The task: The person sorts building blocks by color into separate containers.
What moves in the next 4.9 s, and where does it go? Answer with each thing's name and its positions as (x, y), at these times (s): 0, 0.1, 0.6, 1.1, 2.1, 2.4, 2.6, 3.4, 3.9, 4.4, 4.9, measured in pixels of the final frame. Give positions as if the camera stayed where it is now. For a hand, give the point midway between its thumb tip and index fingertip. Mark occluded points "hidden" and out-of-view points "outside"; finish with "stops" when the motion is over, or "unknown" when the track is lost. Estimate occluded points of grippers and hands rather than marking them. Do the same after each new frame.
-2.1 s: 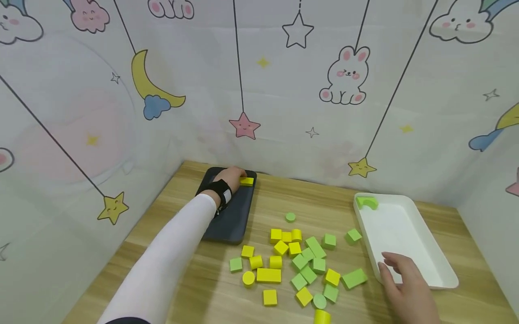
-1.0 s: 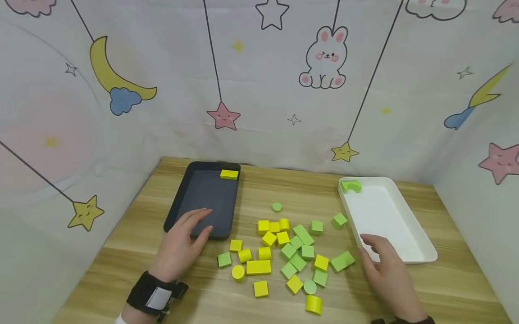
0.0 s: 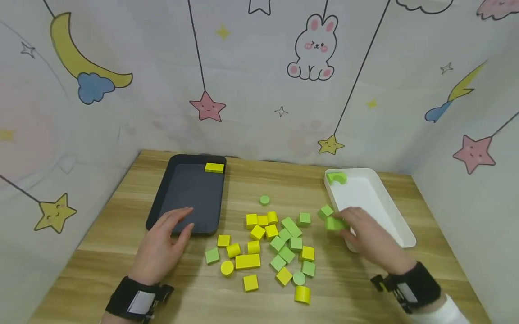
green rectangular block: (335, 223) (346, 202) (338, 188) stops
yellow rectangular block: (247, 261) (247, 261) (247, 261) (247, 261) (248, 261) (250, 265) (235, 237) (214, 174) stops
left hand: (190, 217) (190, 217) (189, 217) (191, 217) (242, 257) (246, 264) (234, 238) (206, 174) (209, 171) (205, 169) (208, 196)
right hand: (329, 223) (338, 206) (333, 189) (334, 188) (344, 235) (344, 236) (345, 237) (342, 238) (342, 241) (341, 241) (336, 235)

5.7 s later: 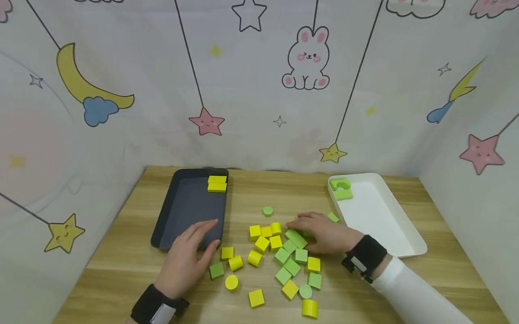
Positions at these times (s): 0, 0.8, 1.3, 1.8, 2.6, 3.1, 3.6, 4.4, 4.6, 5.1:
green rectangular block: (296, 238) (344, 191) (348, 208) (346, 204) stops
yellow cube block: (255, 232) (255, 232) (255, 232) (255, 232) (255, 232) (255, 232) (255, 232) (252, 233) (243, 209) (218, 189)
left hand: (216, 230) (219, 234) (217, 235) (215, 234) (211, 232) (203, 229) (220, 226) (250, 232) (240, 208) (215, 191)
right hand: (292, 235) (333, 195) (345, 211) (346, 206) (350, 199) (355, 221) (338, 238) stops

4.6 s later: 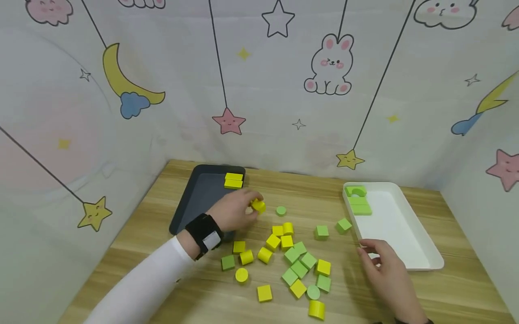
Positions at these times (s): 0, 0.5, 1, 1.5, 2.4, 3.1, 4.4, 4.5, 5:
yellow cube block: (258, 206) (234, 187) stops
green cube block: (322, 232) (322, 232) (322, 232) (322, 232) (321, 235) (365, 215) (359, 215) stops
left hand: (255, 206) (232, 188) (230, 183) (223, 207) (219, 223) (217, 224) (221, 225) (228, 225) (272, 235)
right hand: (353, 244) (352, 244) (352, 244) (351, 244) (314, 235) (357, 213) (360, 233) (357, 240) (350, 244)

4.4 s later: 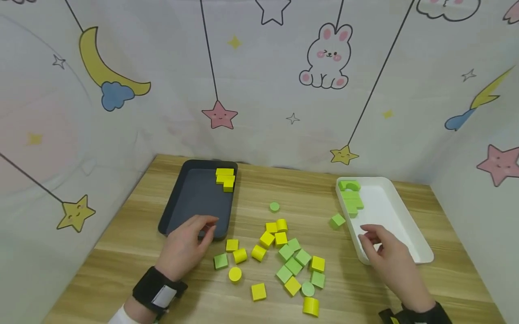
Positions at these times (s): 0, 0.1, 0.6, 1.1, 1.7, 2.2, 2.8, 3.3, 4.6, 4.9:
yellow cube block: (267, 239) (267, 239) (267, 239) (265, 241) (243, 191) (228, 192) stops
green cube block: (337, 221) (337, 221) (337, 221) (337, 221) (337, 221) (337, 221) (337, 221) (337, 221) (357, 222) (356, 220)
left hand: (213, 224) (220, 224) (265, 233) (269, 242) (244, 195) (227, 192) (226, 189) (222, 215) stops
right hand: (354, 230) (351, 237) (344, 242) (344, 242) (343, 243) (344, 243) (344, 243) (340, 239) (353, 220) (353, 220)

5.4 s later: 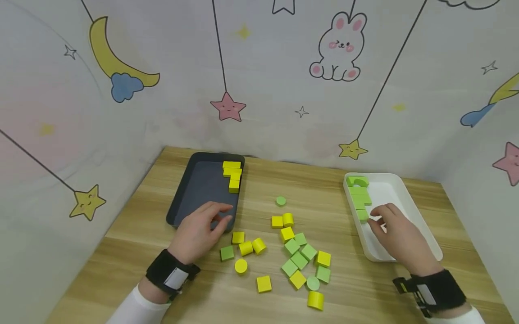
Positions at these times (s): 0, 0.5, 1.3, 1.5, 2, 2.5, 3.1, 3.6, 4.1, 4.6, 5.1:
yellow cylinder block: (259, 246) (259, 246) (258, 231) (242, 200) (231, 198) (227, 202) (228, 204) (233, 199) (235, 192) stops
left hand: (227, 213) (251, 227) (262, 229) (246, 201) (231, 199) (229, 201) (228, 205) (231, 197) (228, 195) (234, 207) (240, 216)
right hand: (362, 219) (346, 244) (338, 247) (338, 248) (337, 250) (336, 250) (336, 254) (336, 255) (335, 255) (328, 252) (301, 256)

